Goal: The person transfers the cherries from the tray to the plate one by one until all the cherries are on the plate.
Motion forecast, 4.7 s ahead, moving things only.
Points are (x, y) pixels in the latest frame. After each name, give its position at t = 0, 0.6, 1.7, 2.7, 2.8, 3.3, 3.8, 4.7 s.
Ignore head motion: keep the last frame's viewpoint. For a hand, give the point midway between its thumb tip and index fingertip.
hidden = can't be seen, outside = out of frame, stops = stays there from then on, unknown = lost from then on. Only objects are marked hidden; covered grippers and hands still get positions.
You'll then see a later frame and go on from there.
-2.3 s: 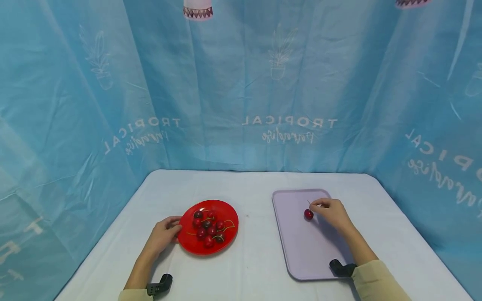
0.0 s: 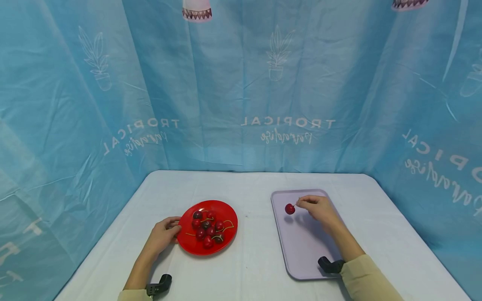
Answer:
red cherry with stem: (290, 209) (279, 206) (260, 209) (241, 210) (238, 211) (231, 213) (226, 214) (222, 218)
right hand: (299, 203) (288, 200) (268, 202) (248, 204) (246, 204) (238, 206) (233, 208) (233, 216)

